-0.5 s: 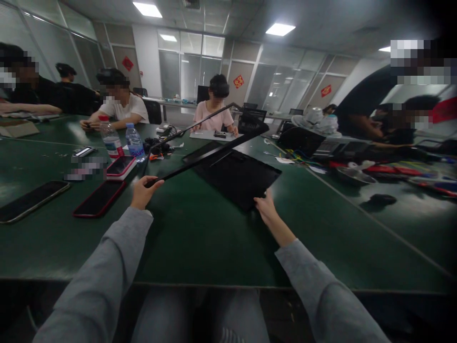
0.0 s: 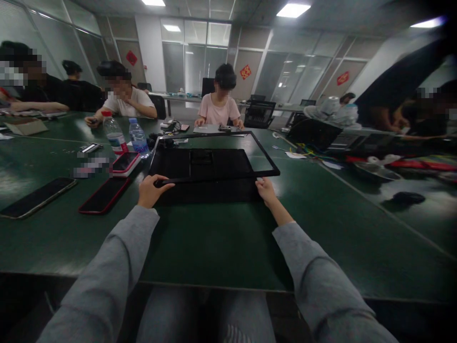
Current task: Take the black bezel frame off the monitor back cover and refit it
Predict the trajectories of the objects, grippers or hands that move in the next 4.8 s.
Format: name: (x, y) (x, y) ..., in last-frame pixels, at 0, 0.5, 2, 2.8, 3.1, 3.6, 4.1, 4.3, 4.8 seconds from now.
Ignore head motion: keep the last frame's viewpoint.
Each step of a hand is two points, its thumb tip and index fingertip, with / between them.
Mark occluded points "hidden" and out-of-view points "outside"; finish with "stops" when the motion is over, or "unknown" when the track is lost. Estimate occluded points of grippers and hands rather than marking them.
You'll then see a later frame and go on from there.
black monitor bezel frame: (211, 155) (211, 157) (205, 173) stops
left hand: (172, 184)/(165, 180) (173, 185)/(166, 181) (154, 186)/(150, 181) (157, 177)/(151, 176) (159, 179)/(152, 179) stops
right hand: (255, 181)/(254, 176) (270, 175)/(265, 176) (258, 181)/(259, 175) (257, 178)/(258, 174) (258, 181)/(260, 175) stops

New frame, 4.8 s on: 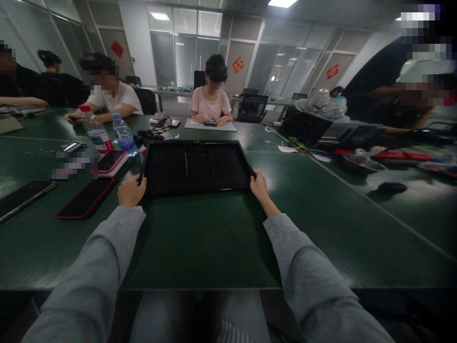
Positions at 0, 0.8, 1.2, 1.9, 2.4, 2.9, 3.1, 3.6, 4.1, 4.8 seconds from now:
left hand: (145, 178)/(142, 176) (147, 179)/(142, 177) (147, 178)/(142, 177) (145, 176)/(141, 176) (143, 175)/(141, 178) (141, 175)/(142, 180) (140, 176)/(141, 180) (163, 180)/(161, 170) (167, 183)/(163, 172) (147, 176)/(141, 169)
right hand: (252, 176)/(251, 171) (252, 176)/(250, 171) (252, 177)/(251, 171) (252, 177)/(251, 171) (253, 177)/(252, 171) (252, 177)/(251, 171) (252, 177)/(251, 171) (230, 178)/(233, 164) (227, 179)/(229, 167) (240, 175)/(241, 166)

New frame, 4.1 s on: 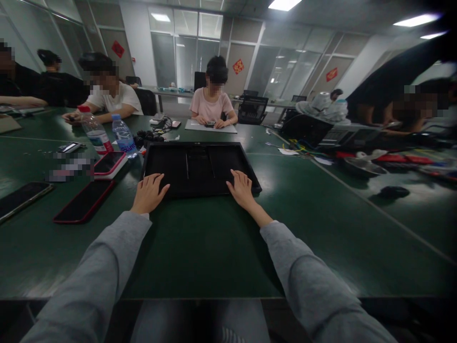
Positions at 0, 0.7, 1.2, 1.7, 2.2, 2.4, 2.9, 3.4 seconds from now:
left hand: (167, 186)/(164, 175) (147, 178)/(140, 171) (146, 177)/(144, 174) (145, 177)/(143, 174) (145, 177)/(143, 174) (146, 177)/(143, 174) (143, 178)/(139, 175) (137, 179)/(135, 176)
right hand: (229, 182)/(231, 170) (241, 179)/(243, 169) (253, 178)/(253, 173) (253, 178)/(253, 173) (253, 178)/(252, 173) (253, 178)/(253, 173) (253, 178)/(253, 175) (251, 184)/(250, 177)

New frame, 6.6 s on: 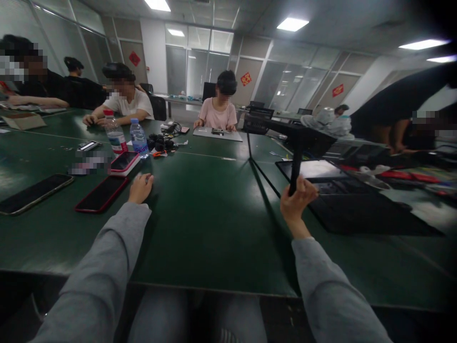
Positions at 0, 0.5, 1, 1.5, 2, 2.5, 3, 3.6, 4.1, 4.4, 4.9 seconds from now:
black monitor bezel frame: (275, 162) (215, 159) (205, 158) (205, 158) (207, 161) (207, 160) (206, 159) (203, 174) (203, 171) (204, 163) (205, 158)
left hand: (152, 177)/(151, 175) (155, 170)/(148, 167) (154, 172)/(156, 177) (152, 170)/(155, 175) (154, 171)/(156, 176) (154, 173)/(155, 177) (153, 174)/(154, 178) (153, 178)/(151, 186) (153, 177)/(151, 184) (150, 172)/(147, 172) (146, 170)/(143, 169)
right hand: (290, 188)/(300, 176) (273, 184)/(285, 172) (254, 182)/(255, 183) (258, 181)/(258, 183) (256, 182)/(258, 185) (256, 184)/(257, 183) (255, 184)/(256, 183) (253, 184)/(255, 182) (254, 185)/(255, 183) (260, 183)/(261, 179) (262, 181)/(261, 179)

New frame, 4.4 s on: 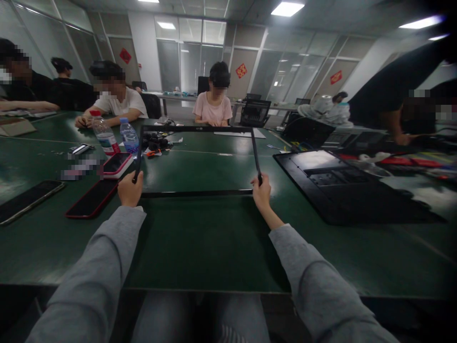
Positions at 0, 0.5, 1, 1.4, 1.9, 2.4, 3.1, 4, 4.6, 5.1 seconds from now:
black monitor bezel frame: (197, 160) (197, 156) (198, 154) (197, 162) (198, 175) (199, 175) (200, 175) (199, 175) (198, 174) (199, 167)
black monitor back cover: (341, 185) (341, 185) (341, 185) (341, 185) (341, 185) (341, 185) (341, 185) (341, 185) (341, 185) (314, 178)
left hand: (141, 173)/(139, 173) (136, 171)/(134, 170) (143, 175)/(139, 169) (144, 177)/(141, 171) (147, 183)/(145, 182) (152, 182)/(151, 178) (160, 184)/(157, 180) (169, 197)/(164, 191) (168, 194)/(159, 191) (167, 188)/(159, 188)
right hand: (256, 177)/(257, 173) (257, 176)/(257, 173) (252, 179)/(253, 177) (252, 178)/(251, 181) (253, 180)/(251, 178) (253, 183)/(253, 178) (252, 185)/(251, 179) (258, 185)/(256, 179) (305, 191)/(308, 179) unknown

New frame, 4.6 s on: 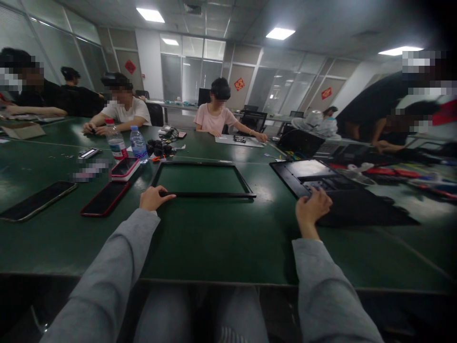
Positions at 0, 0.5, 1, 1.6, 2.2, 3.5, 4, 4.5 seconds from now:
black monitor bezel frame: (201, 178) (203, 172) (203, 159) (208, 148) (205, 169) (201, 175) stops
black monitor back cover: (331, 191) (307, 184) (286, 179) (203, 178) stops
left hand: (174, 196)/(165, 194) (173, 191)/(166, 191) (168, 184)/(162, 184) (164, 181)/(157, 181) (171, 192)/(164, 188) (154, 184)/(149, 185) stops

